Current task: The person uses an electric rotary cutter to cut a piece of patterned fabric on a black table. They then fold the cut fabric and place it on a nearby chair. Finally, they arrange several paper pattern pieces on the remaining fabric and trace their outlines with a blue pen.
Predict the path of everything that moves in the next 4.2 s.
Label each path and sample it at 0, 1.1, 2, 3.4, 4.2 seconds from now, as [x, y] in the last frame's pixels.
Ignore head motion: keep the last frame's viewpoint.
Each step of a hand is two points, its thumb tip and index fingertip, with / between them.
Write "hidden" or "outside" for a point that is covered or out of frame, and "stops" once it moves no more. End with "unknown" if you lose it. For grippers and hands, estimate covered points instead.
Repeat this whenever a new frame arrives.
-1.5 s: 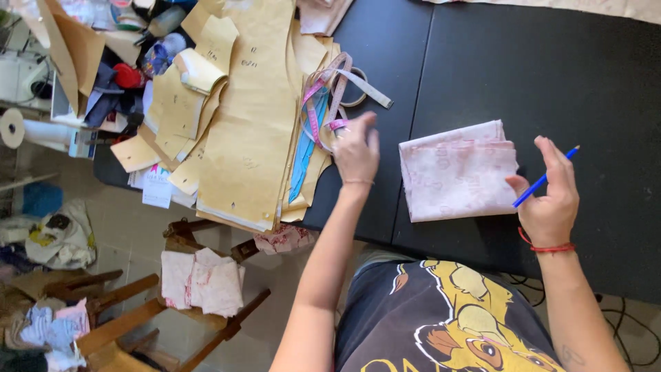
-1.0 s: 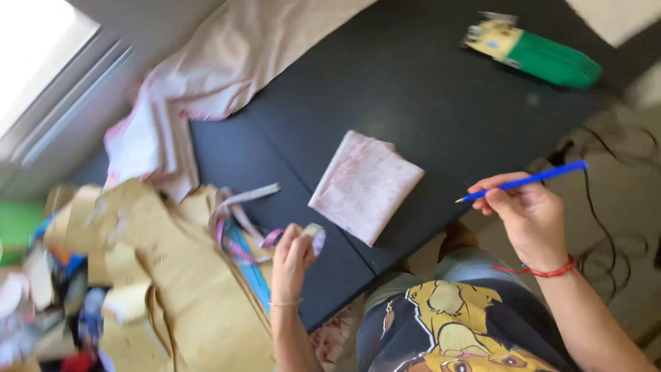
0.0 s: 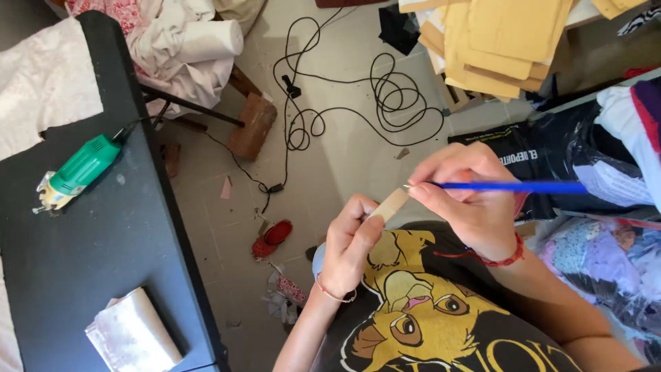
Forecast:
blue pen: [501, 187] [517, 153] [431, 206] [144, 332] [173, 302]
roll of masking tape: [388, 207] [420, 204] [350, 182] outside outside
left hand: [376, 218]/[374, 231] [423, 205]/[417, 210] [365, 188]/[362, 195] outside [140, 352]/[114, 359]
right hand: [415, 186]/[442, 180] [428, 158]/[451, 190] [372, 178]/[365, 172] outside [142, 326]/[136, 325]

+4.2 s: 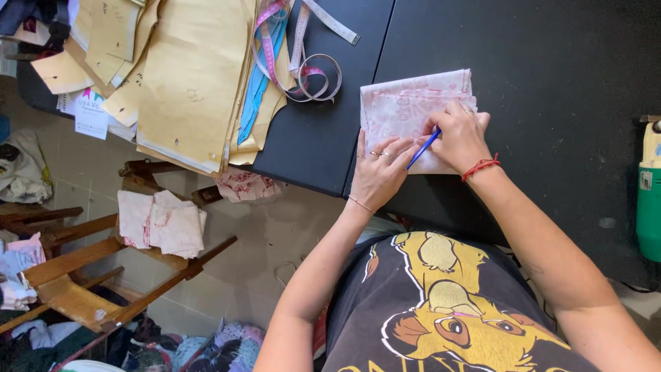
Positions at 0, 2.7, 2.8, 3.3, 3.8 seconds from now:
blue pen: [423, 149] [336, 143] [338, 146] [381, 161] [350, 134]
small folded pink fabric piece: [418, 119] [178, 224] stops
left hand: [405, 159]/[420, 142] [243, 237]/[246, 224] [256, 232]/[260, 217] [279, 187]/[274, 178] [326, 185]/[293, 160]
right hand: [425, 137]/[432, 135] [320, 150]/[334, 146] [336, 169]/[348, 164] [380, 187]/[391, 174] [471, 190]/[471, 166]

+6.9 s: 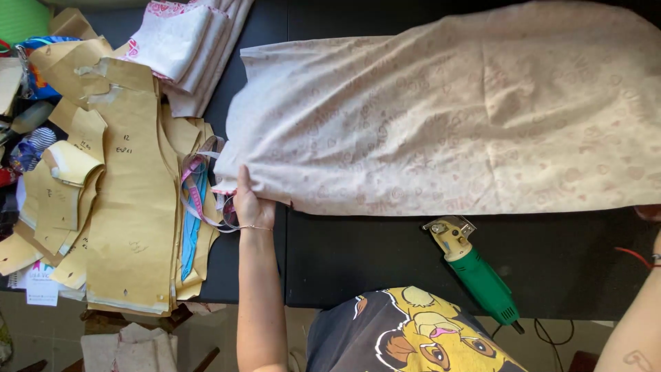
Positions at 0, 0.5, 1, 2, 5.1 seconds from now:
large pink patterned fabric: [454, 124] [435, 136] [406, 147] [464, 151] [462, 146]
left hand: [242, 163]/[250, 162] [254, 201]/[235, 190] [276, 212]/[266, 206] [274, 198]/[270, 200] [274, 196]/[262, 192]

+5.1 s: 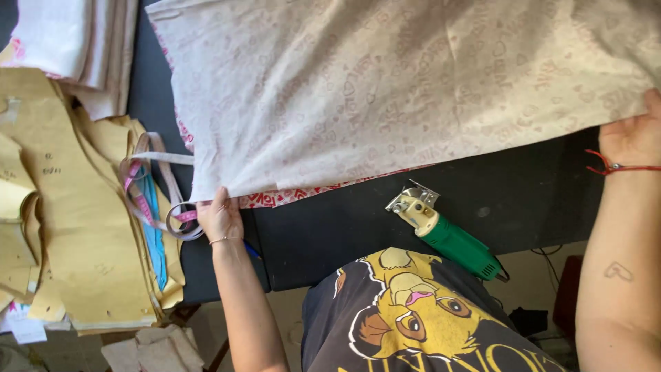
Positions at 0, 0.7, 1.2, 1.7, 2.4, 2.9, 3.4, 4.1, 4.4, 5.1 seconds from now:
large pink patterned fabric: [403, 93] [396, 79] [404, 77] [392, 82] [395, 85] [394, 81] [392, 78] [408, 84] [395, 82] [366, 60]
left hand: [223, 187]/[208, 185] [485, 109]/[517, 81] [480, 92]/[536, 53] [478, 102]/[542, 60] [483, 135]/[539, 117] [309, 165]/[310, 158] [221, 189]/[200, 187] [209, 189]/[201, 195] [204, 193]/[200, 200] [167, 15]/[142, 13]
right hand: [648, 89]/[640, 76] [565, 82]/[585, 75] outside/[657, 94] outside/[660, 108] [641, 119]/[623, 116] unknown

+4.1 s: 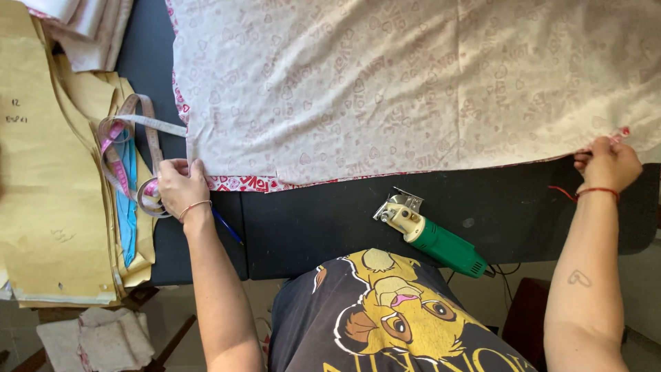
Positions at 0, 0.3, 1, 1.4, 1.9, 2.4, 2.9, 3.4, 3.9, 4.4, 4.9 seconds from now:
large pink patterned fabric: [413, 88] [399, 84] [375, 52] [357, 38] [246, 112] stops
stack of brown paper patterns: [46, 170] [46, 170] [46, 170] [46, 170] [46, 170] [46, 170] [46, 170] [46, 170] [46, 170] [46, 170] [20, 198]
left hand: [195, 163]/[185, 167] [189, 165]/[184, 172] outside outside [295, 2]/outside [315, 129]/[288, 102] [247, 168]/[201, 163] [259, 233]/[261, 233] [179, 273]/[179, 272] [125, 240]/[99, 227] [15, 268]/outside
right hand: [598, 141]/[590, 146] [595, 155]/[587, 159] [478, 4]/outside outside [453, 12]/outside [345, 148]/[337, 117] [511, 160]/[537, 140] [479, 147]/[476, 136] [290, 227]/[284, 222] [198, 255]/[193, 245] [170, 248]/[166, 239]

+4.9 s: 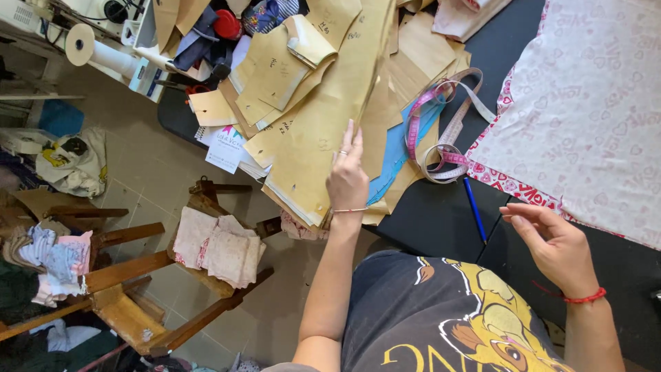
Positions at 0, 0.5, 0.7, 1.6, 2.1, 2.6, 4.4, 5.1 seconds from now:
blue pen: [475, 211] [475, 211] [475, 211] [475, 211] [473, 203] [471, 197] hidden outside
brown paper leggings pattern pieces: hidden hidden hidden hidden [393, 183] [393, 183] outside outside
blue pattern piece: [398, 153] [398, 153] [398, 153] [404, 138] [392, 128] [389, 119] [413, 138] [413, 138]
left hand: [348, 167]/[360, 130] [375, 173]/[381, 141] [391, 184]/[389, 147] [373, 164]/[381, 140] [353, 154]/[367, 126] [347, 147]/[362, 120] [475, 189]/[477, 181] [535, 148]/[522, 130]
right hand: [516, 221]/[508, 211] [515, 221]/[508, 211] [517, 223]/[510, 213] [511, 222]/[504, 212] [481, 220]/[480, 205] [478, 213]/[477, 195] outside outside

